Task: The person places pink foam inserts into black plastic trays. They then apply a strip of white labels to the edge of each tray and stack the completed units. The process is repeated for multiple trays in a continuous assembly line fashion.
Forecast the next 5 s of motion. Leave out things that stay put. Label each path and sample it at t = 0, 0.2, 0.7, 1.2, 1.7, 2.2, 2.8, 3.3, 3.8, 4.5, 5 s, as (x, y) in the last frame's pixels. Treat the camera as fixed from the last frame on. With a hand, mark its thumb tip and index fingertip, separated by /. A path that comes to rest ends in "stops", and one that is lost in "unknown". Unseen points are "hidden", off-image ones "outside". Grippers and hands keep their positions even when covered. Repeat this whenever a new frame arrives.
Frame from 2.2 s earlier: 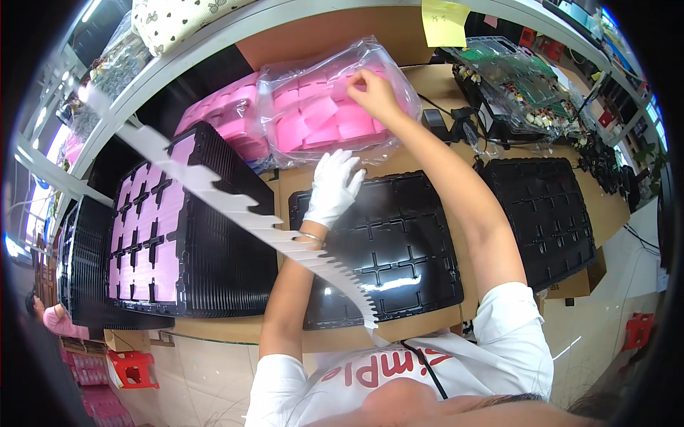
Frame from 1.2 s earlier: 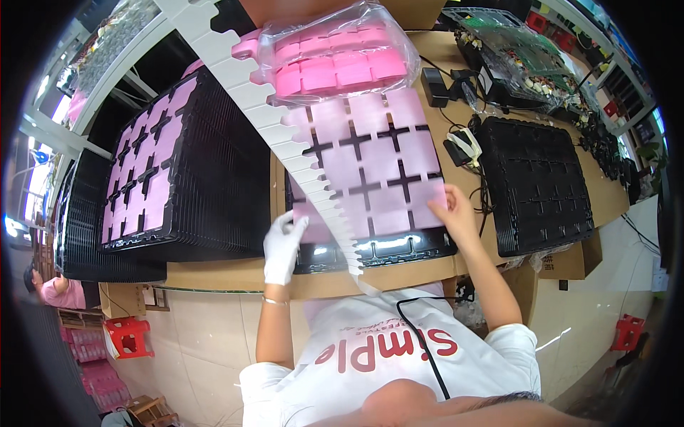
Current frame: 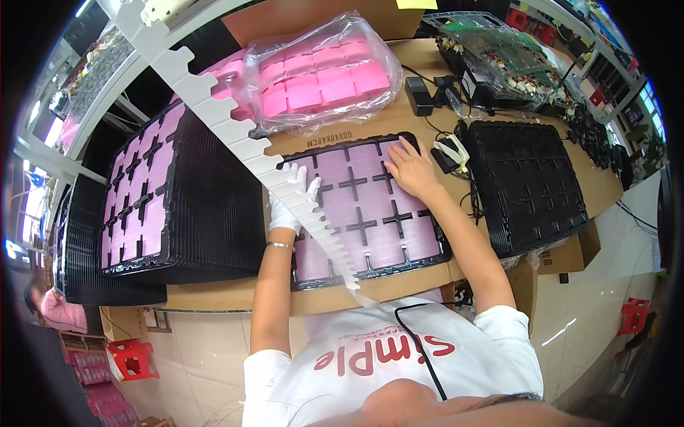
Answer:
pink foam insert: (361, 208) (362, 209) (363, 207) (358, 208) (359, 209) (203, 184) (133, 199) stops
black plastic tray: (361, 210) (361, 210) (361, 210) (361, 210) (360, 213) (204, 190) (137, 201) stops
long strip of white labels: (256, 158) (256, 158) (256, 158) (256, 158) (256, 158) (256, 158) (256, 158) (256, 158) (292, 195) (215, 195) (218, 183)
small white label: hidden hidden hidden hidden hidden hidden hidden hidden hidden (300, 195) (296, 175)
left hand: (313, 181)/(298, 170) (311, 182)/(299, 167) (309, 176)/(295, 165) (312, 284)/(309, 270) (294, 260)/(285, 258) (109, 273)/(89, 258) (149, 231)/(130, 201) (183, 224)/(171, 190) (349, 267)/(344, 266) (288, 250)/(289, 257) (301, 257)/(298, 258)
right hand: (391, 163)/(397, 147) (391, 161)/(396, 145) (392, 161)/(396, 146) (436, 263)/(432, 248) (443, 241)/(443, 212) (444, 240)/(442, 214) (443, 240)/(445, 217) (441, 242)/(440, 219) (371, 266)/(367, 254) (303, 196)/(304, 195) (295, 173)/(297, 173)

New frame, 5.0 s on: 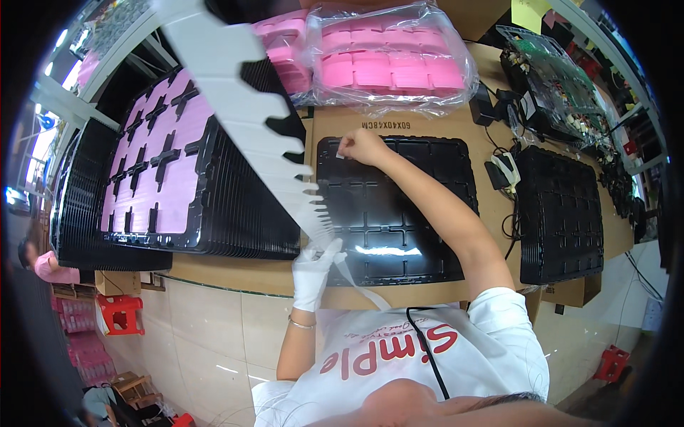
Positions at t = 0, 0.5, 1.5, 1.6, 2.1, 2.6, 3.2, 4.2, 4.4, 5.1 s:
long strip of white labels: (267, 149) (265, 150) (266, 147) (263, 147) (267, 161) (247, 194) (277, 201) (295, 196) (337, 181) (273, 182)
left hand: (336, 244)/(331, 245) (345, 240)/(343, 240) (344, 241)/(344, 241) (345, 241)/(344, 240) (347, 233)/(345, 226) (327, 259)/(320, 249) (337, 263)/(333, 262) (347, 258)/(345, 251) (367, 242)/(365, 237) (349, 223)/(346, 225)
right hand: (341, 152)/(343, 151) (345, 148)/(347, 146) (345, 155)/(347, 151) (343, 156)/(346, 153) (368, 226)/(363, 225) (364, 257)/(364, 253) (353, 256)/(354, 252) (367, 262)/(365, 256) (384, 267)/(387, 264) (452, 148)/(455, 148)

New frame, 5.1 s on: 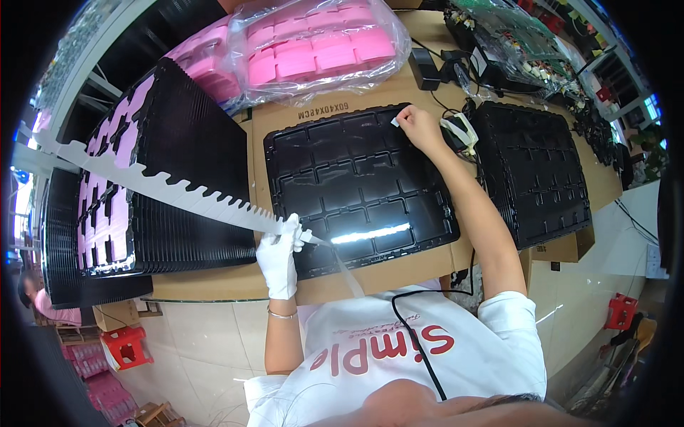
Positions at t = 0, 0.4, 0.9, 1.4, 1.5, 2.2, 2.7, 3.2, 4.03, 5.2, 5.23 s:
long strip of white labels: (187, 199) (185, 196) (182, 197) (186, 192) (185, 191) (189, 161) (256, 178) (250, 195) (255, 208) (181, 191) (181, 191)
small white label: (395, 122) (397, 124) (397, 124) (398, 122) (398, 123) (409, 185) hidden hidden hidden hidden hidden
small white label: hidden hidden hidden hidden hidden hidden (373, 240) (430, 220) (429, 220) hidden hidden
left hand: (294, 218)/(293, 221) (301, 221)/(302, 224) (302, 224)/(302, 224) (303, 224)/(302, 222) (303, 224)/(302, 222) (324, 222)/(320, 217) (366, 229)/(365, 230) (356, 234)/(349, 232) (359, 238)/(353, 236) (351, 292)/(343, 279) (350, 293)/(343, 279)
right hand: (398, 120)/(401, 120) (400, 120)/(406, 119) (400, 125)/(405, 124) (399, 120)/(406, 121) (399, 121)/(406, 121) (407, 174)/(399, 175) (374, 249)/(379, 242) (432, 222)/(436, 220) (432, 221)/(437, 217) (390, 101)/(389, 90) (371, 81)/(368, 70)

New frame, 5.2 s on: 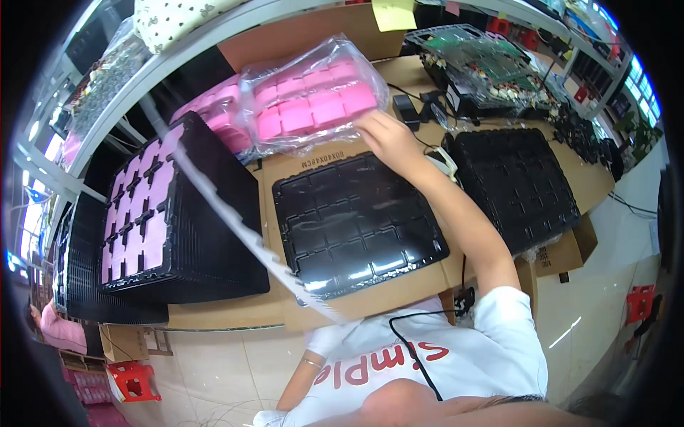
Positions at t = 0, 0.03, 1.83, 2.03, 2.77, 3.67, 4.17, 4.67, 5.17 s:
pink foam insert: hidden hidden (322, 138) (333, 166) (351, 222) (353, 225) (353, 224) (351, 246) (258, 213)
black plastic tray: (358, 224) (358, 224) (358, 224) (358, 224) (358, 224) (358, 224) (358, 224) (351, 253) (255, 225)
left hand: (357, 322)/(349, 312) (356, 323)/(349, 311) (267, 175)/(285, 171) (283, 199)/(289, 201) (312, 274)/(283, 262) (302, 204)/(288, 196) (311, 298)/(307, 284) (309, 326)/(284, 325) (174, 306)/(141, 307)
right hand: (369, 147)/(367, 137) (354, 131)/(350, 123) (383, 126)/(379, 129) (391, 162)/(390, 156) (418, 235)/(427, 213) (385, 176)/(389, 164) (434, 257)/(434, 244) (432, 249)/(433, 230) (442, 242)/(437, 226)

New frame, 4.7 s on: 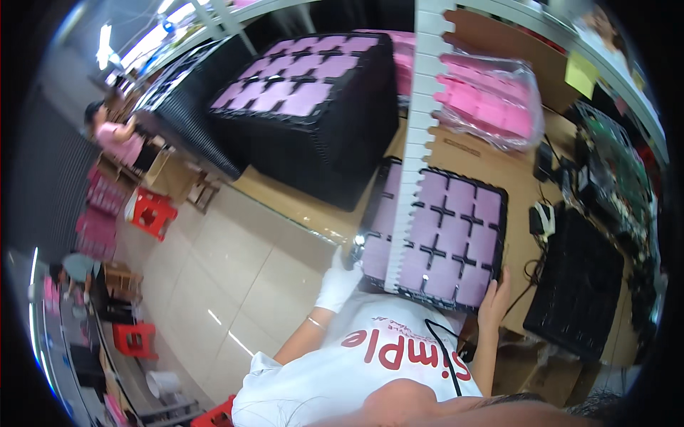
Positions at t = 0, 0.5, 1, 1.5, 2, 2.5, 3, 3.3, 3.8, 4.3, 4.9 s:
pink foam insert: (435, 233) (403, 144) (292, 70) stops
black plastic tray: (435, 236) (400, 149) (294, 75) stops
stack of black plastic trays: (577, 283) (577, 283) (577, 283) (577, 283) (577, 283) (577, 283) (583, 290) (590, 291) (569, 319) (468, 228) (468, 201)
left hand: (359, 265)/(338, 250) (302, 148)/(272, 127) (203, 102)/(191, 100) (336, 115)/(347, 79) (381, 138)/(401, 123) (528, 291)/(523, 298) (562, 286)/(546, 291) (572, 277)/(570, 286) (519, 309)/(525, 291) (361, 222)/(371, 223) (377, 195)/(381, 194)
right hand: (494, 282)/(505, 269) (505, 283)/(511, 268) (492, 283)/(503, 270) (488, 286)/(500, 272) (501, 304)/(505, 294) (566, 360)/(566, 351) (589, 359)/(580, 350) (602, 362)/(596, 345) (544, 425)/(557, 404) (532, 291)/(519, 274) (530, 274)/(512, 260)

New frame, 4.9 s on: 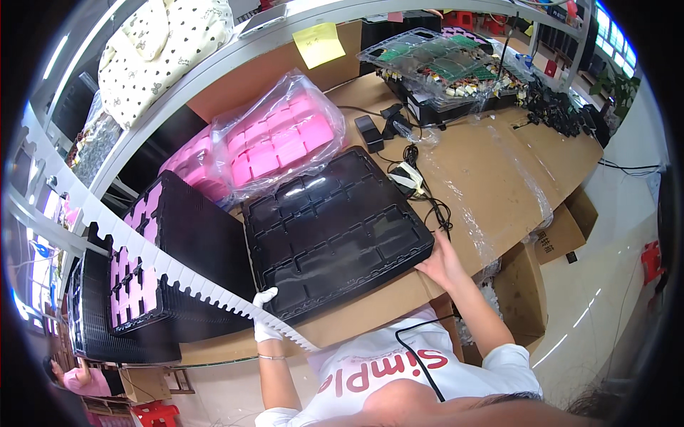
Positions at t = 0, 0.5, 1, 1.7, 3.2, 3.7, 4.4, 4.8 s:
long strip of white labels: (166, 267) (189, 243) (176, 305) (197, 293) (203, 253) (253, 233) (329, 216) (282, 217)
clear plastic wrap: (470, 208) (470, 208) (508, 173) (509, 301) hidden hidden hidden hidden
left hand: (267, 295)/(270, 290) (244, 278)/(240, 262) (247, 305)/(251, 299) (272, 291)/(277, 283) (200, 332)/(249, 354) (269, 313)/(293, 328) (307, 309)/(310, 298) (278, 310)/(278, 305)
right hand: (436, 229)/(411, 236) (457, 182)/(464, 177) (506, 165)/(507, 163) (478, 329)/(480, 320) (340, 338)/(323, 338) (343, 285)/(331, 298) (347, 326)/(343, 317) (338, 317)/(335, 315)

